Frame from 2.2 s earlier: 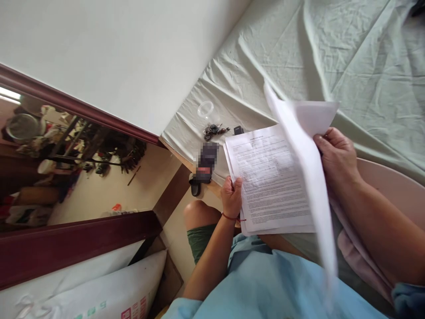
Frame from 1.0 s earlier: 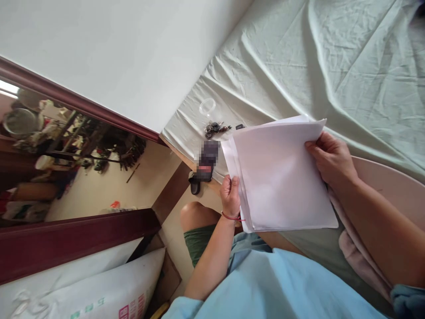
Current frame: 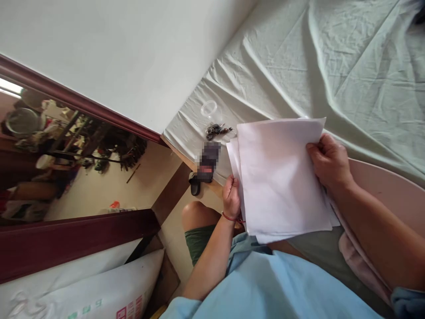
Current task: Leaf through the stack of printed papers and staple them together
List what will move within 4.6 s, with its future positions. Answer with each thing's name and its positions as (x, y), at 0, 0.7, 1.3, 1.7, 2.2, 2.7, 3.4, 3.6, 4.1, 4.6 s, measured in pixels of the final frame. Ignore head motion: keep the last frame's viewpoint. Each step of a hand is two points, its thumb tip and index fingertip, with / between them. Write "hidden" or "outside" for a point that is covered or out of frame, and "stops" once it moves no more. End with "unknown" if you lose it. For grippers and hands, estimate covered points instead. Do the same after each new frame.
stack of white printed papers: (280, 179) (277, 180) (277, 182) (276, 182) (277, 183) (277, 184) (278, 187) (278, 187) (278, 195) (279, 201)

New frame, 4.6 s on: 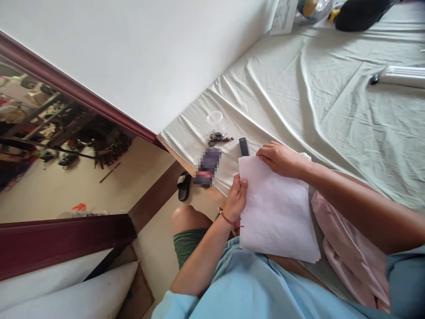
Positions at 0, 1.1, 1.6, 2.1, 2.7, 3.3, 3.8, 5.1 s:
stack of white printed papers: (277, 207) (284, 214) (283, 214) (282, 209) (277, 203) (276, 203) (276, 202) (279, 201)
left hand: (247, 179)/(248, 180) (250, 179)/(257, 182) (247, 179)/(249, 187) (248, 177)/(248, 184) (242, 175)/(243, 181) (246, 177)/(244, 180) (241, 174)/(241, 182) (236, 161)/(237, 155)
right hand: (260, 156)/(259, 163) (256, 163)/(258, 170) (253, 163)/(253, 169) (254, 158)/(254, 162) (280, 142)/(280, 146) (281, 145)/(279, 151) (285, 153)/(283, 155) (289, 152)/(288, 155)

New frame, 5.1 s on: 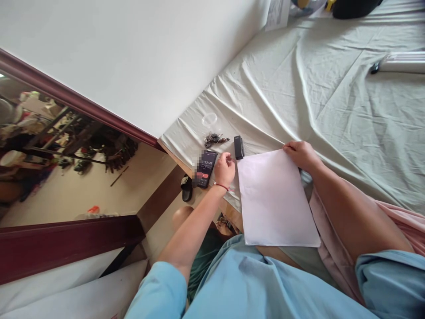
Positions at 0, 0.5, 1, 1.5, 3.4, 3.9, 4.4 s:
stack of white printed papers: (276, 199) (276, 200) (278, 203) (272, 185) (267, 185) (269, 192) (266, 190)
left hand: (231, 161)/(233, 155) (233, 166)/(242, 154) (226, 168)/(225, 153) (242, 189)/(245, 198) (241, 197)/(238, 190) (238, 201)/(241, 196) (238, 203)/(239, 196)
right hand: (284, 150)/(283, 153) (284, 149)/(283, 153) (280, 150)/(280, 156) (290, 136)/(290, 140) (324, 176)/(321, 176) (316, 136)/(311, 145) (288, 143)/(288, 145)

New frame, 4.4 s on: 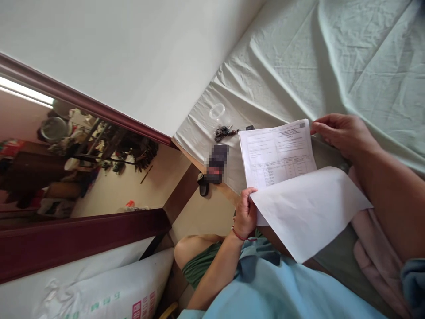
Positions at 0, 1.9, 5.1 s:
stack of white printed papers: (286, 184) hidden (300, 187)
right hand: (311, 127)/(311, 129) (316, 121)/(314, 126) (381, 165)/(368, 172)

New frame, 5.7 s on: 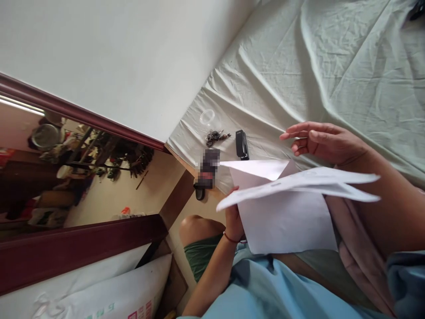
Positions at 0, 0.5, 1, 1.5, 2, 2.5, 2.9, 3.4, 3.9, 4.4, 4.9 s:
right hand: (306, 135)/(288, 131) (308, 132)/(298, 129) (292, 132)/(296, 136) (293, 130)/(299, 129) (352, 154)/(349, 154) unknown

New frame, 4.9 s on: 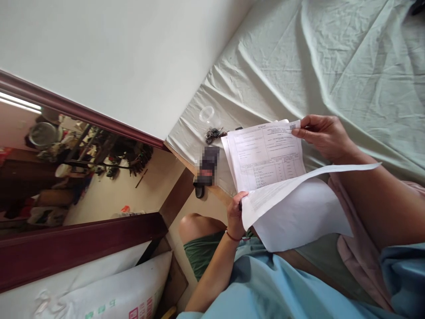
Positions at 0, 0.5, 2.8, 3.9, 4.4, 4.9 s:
stack of white printed papers: (279, 183) (279, 182) (280, 182) (284, 191) (270, 185) (273, 176)
right hand: (291, 133)/(299, 135) (318, 136)/(317, 134) (298, 128)/(299, 120) (303, 120)/(303, 124) (296, 132)/(295, 133) (314, 101)/(307, 119)

